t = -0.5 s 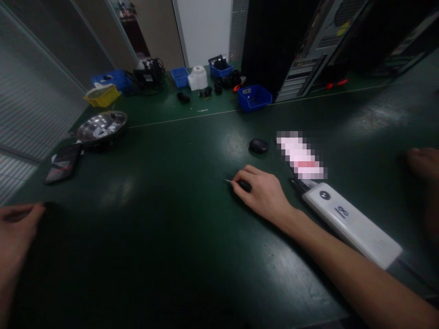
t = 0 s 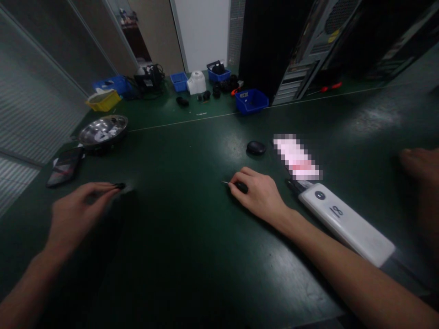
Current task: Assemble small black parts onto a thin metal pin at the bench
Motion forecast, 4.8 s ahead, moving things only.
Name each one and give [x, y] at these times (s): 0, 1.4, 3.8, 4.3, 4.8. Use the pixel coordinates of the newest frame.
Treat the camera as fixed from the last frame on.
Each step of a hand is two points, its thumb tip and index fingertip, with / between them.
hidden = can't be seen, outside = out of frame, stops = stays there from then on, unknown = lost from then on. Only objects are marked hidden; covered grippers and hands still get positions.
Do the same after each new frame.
black-handled tool with thin metal pin: [240, 186] [235, 194] [244, 184] stops
small black part: [119, 186] [217, 192] hidden hidden [121, 180]
left hand: [113, 195]/[112, 188] [212, 197]/[222, 189] unknown
right hand: [232, 185]/[233, 186] [226, 193]/[226, 194] [236, 181]/[238, 184] stops

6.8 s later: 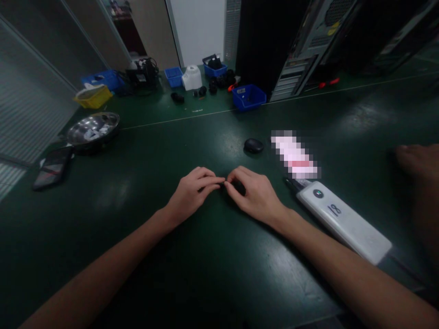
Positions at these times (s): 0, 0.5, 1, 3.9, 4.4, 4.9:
small black part: [221, 184] [212, 179] [222, 184] hidden hidden hidden
right hand: [227, 184]/[229, 185] [234, 181]/[237, 182] stops

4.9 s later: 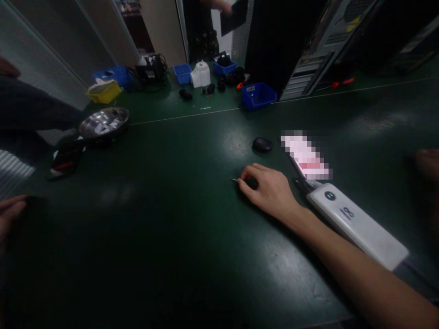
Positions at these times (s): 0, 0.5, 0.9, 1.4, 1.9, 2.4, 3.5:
small black part: hidden hidden hidden [227, 181] [221, 180] [223, 183] [218, 178]

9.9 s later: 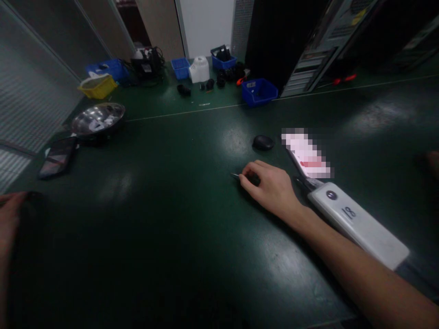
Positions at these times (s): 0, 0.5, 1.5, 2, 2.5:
black-handled tool with thin metal pin: [252, 178] [250, 180] [246, 190] [245, 190] [248, 186]
right hand: [242, 176]/[245, 179] [241, 179]/[243, 180] [235, 190]/[236, 189] [233, 189]/[234, 188] [238, 184]/[242, 185]

